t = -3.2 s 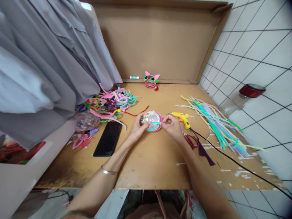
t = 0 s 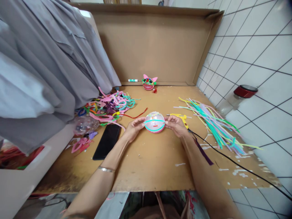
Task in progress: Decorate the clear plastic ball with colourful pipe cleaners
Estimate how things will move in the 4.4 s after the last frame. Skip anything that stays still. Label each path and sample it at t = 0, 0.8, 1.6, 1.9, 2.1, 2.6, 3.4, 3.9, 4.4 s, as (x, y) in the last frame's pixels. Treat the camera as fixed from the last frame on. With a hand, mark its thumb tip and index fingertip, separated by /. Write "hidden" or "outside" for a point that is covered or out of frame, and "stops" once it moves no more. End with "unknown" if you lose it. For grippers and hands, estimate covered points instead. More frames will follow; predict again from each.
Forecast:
left hand: (145, 125)/(145, 120) (145, 124)/(146, 118) (143, 123)/(146, 116) (141, 123)/(145, 116) stops
right hand: (165, 122)/(170, 122) (166, 122)/(170, 122) (164, 123)/(169, 122) (164, 124)/(168, 123) (164, 124)/(167, 122) (163, 125)/(167, 124) (161, 123)/(165, 122) (161, 123)/(162, 122) (161, 123)/(161, 122)

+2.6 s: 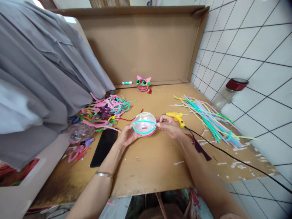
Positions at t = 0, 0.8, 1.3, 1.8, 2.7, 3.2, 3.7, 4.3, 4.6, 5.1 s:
right hand: (157, 125)/(162, 123) (155, 124)/(160, 121) (155, 124)/(156, 122) stops

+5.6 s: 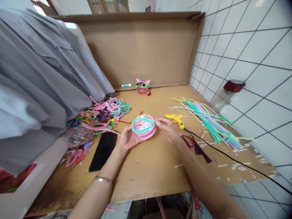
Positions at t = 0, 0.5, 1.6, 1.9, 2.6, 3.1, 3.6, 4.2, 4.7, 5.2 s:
right hand: (157, 123)/(155, 123) (162, 118)/(162, 122) (154, 123)/(154, 124) (154, 124)/(154, 125) (154, 123)/(157, 121) (153, 123)/(153, 119) (156, 122)/(158, 115) (156, 123)/(156, 118) (154, 126)/(154, 120) (154, 127)/(153, 121)

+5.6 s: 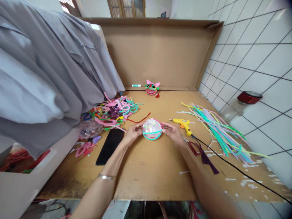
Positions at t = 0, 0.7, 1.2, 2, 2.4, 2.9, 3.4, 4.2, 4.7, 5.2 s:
right hand: (161, 130)/(160, 124) (161, 131)/(160, 126) (161, 132)/(160, 126) (163, 130)/(161, 125) (163, 130)/(161, 125) (161, 131)/(160, 126) (160, 131)/(159, 126) (161, 130)/(162, 129) stops

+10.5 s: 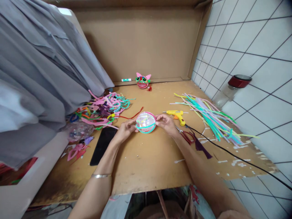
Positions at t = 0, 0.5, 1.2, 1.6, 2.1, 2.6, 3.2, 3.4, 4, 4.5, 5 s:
left hand: (139, 126)/(140, 119) (140, 125)/(139, 119) (139, 124)/(136, 123) (140, 125)/(137, 123) (141, 127)/(138, 124) (142, 126)/(139, 125) (143, 129)/(139, 127) (141, 126)/(138, 125) (140, 124)/(137, 124) stops

